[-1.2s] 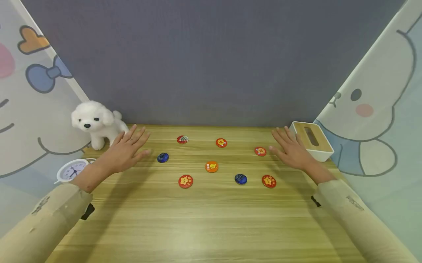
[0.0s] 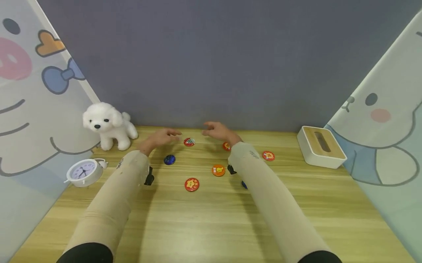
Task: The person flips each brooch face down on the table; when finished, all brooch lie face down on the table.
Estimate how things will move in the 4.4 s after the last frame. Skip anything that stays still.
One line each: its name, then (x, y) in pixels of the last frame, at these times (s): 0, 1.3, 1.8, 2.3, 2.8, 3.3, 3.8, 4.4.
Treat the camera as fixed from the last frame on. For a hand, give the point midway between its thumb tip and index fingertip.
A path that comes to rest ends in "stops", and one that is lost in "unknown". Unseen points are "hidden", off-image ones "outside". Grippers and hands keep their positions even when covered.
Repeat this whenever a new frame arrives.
left hand: (178, 136) (184, 143) (184, 143) (184, 144) (184, 144) (184, 142) (182, 144) (183, 148)
right hand: (201, 128) (187, 141) (187, 142) (187, 142) (188, 141) (188, 141) (187, 142) (190, 148)

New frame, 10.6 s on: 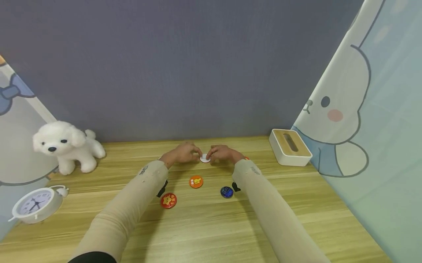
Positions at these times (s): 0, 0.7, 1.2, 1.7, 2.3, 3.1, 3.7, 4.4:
left hand: (199, 160) (200, 154) (204, 151) (219, 153) (234, 154) (243, 160) stops
right hand: (207, 162) (205, 157) (216, 149) (237, 151) (247, 153) (248, 160) stops

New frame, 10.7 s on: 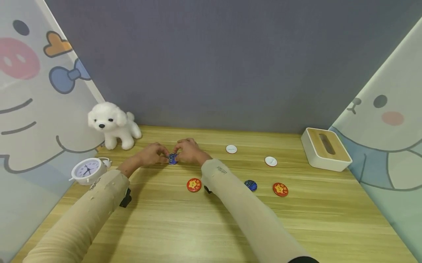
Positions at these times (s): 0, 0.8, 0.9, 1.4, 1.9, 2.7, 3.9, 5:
left hand: (166, 161) (166, 163) (166, 164) (168, 166) (170, 158) (194, 157) (216, 172) (215, 171)
right hand: (171, 159) (173, 161) (173, 162) (173, 164) (174, 159) (209, 154) (221, 172) (221, 170)

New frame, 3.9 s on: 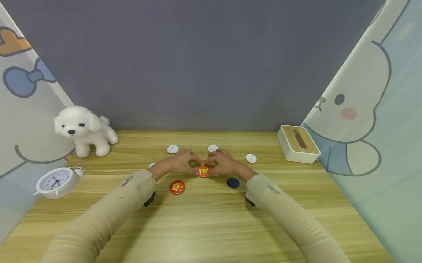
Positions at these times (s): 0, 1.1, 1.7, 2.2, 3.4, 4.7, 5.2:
left hand: (199, 172) (198, 172) (198, 169) (198, 170) (193, 170) (170, 191) (170, 191)
right hand: (204, 173) (204, 171) (205, 167) (205, 169) (202, 173) (176, 190) (176, 189)

